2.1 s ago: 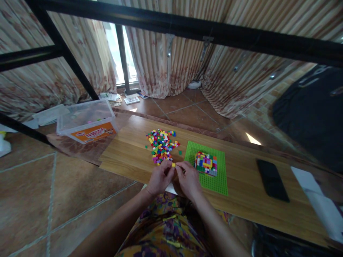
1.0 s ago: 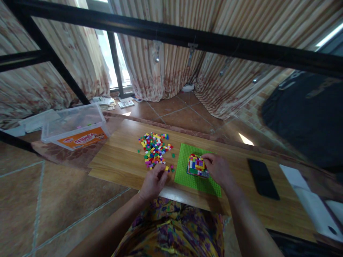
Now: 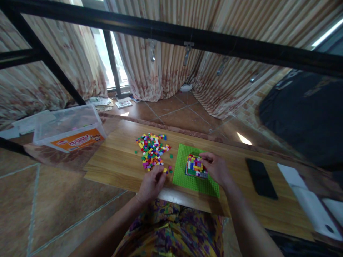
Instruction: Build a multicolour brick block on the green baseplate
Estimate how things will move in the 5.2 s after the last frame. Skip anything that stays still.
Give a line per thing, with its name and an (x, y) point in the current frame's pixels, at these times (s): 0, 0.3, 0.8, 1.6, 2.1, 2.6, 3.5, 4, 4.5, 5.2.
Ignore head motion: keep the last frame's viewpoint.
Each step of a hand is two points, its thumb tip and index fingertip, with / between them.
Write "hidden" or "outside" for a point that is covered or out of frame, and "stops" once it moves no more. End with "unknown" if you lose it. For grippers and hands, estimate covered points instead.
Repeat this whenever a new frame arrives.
small pink brick: hidden hidden hidden hidden hidden (166, 170) (206, 159) hidden hidden hidden
right hand: (201, 159)/(198, 157) (202, 158)/(198, 156) (201, 158)/(200, 155) (200, 159)/(200, 155) (172, 170)/(169, 168) (166, 172)/(163, 171) (208, 160)/(204, 161) (205, 162)/(199, 162) (210, 164)/(202, 159) (209, 171)/(199, 162)

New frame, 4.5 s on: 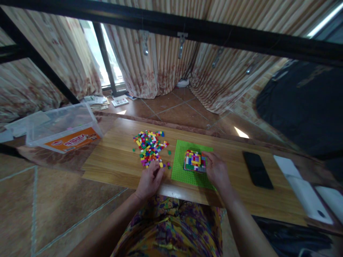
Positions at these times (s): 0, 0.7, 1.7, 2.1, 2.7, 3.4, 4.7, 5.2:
small pale pink brick: hidden hidden (164, 168) (178, 158) (190, 151) (188, 152) hidden hidden
right hand: (208, 158)/(200, 154) (207, 165)/(197, 157) (166, 168)/(162, 168) (181, 159)/(176, 159) (192, 151)/(189, 153) (190, 152)/(188, 153) (174, 166)/(171, 163) (168, 167)/(165, 168)

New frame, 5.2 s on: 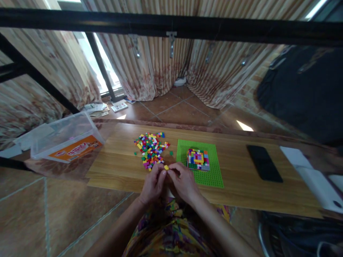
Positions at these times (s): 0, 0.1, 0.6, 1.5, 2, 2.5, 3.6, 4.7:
small yellow brick: (166, 167) (178, 159) (194, 150) (193, 151) hidden hidden hidden hidden
left hand: (165, 172)/(166, 172) (167, 174)/(167, 171) (168, 173)/(169, 174) (168, 172)/(170, 174) (168, 173)/(170, 174) (169, 172)/(171, 170) (197, 151)/(201, 151) (198, 151)/(200, 152)
right hand: (171, 169)/(167, 169) (181, 161)/(178, 161) (199, 150)/(194, 151) (200, 154)/(193, 153) (200, 161)/(192, 154) (225, 165)/(221, 160) (226, 166)/(219, 164) (225, 166)/(219, 164)

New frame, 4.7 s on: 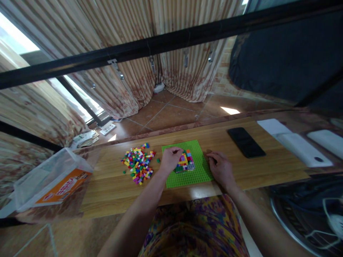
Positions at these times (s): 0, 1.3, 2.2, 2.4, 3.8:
left hand: (181, 151)/(185, 152) (155, 166)/(161, 165) (182, 152)/(188, 153) (181, 154)/(188, 155) (184, 151)/(187, 148)

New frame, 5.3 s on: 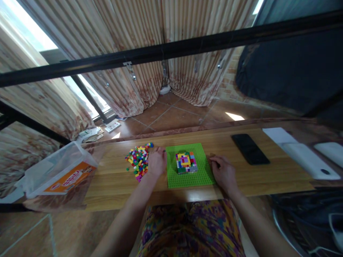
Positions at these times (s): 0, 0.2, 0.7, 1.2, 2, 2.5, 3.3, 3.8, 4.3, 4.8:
left hand: (164, 153)/(166, 152) (174, 152)/(178, 149) (188, 154)/(193, 154) (189, 155)/(191, 156) (190, 155)/(192, 156) (190, 156)/(192, 155) (190, 154)/(189, 156) (189, 154)/(190, 157) (181, 155)/(183, 151) (150, 150)/(153, 144)

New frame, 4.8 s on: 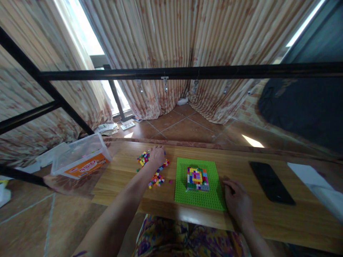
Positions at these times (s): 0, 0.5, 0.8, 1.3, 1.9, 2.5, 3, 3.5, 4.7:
blue and green brick piece: (166, 155) (169, 160) (171, 170) (166, 168) (171, 167) stops
left hand: (162, 156)/(165, 151) (166, 159)/(171, 158) (170, 166)/(172, 165) (170, 170)/(171, 168) (170, 174)/(170, 165) (168, 168)/(169, 165) (169, 169)/(169, 165) stops

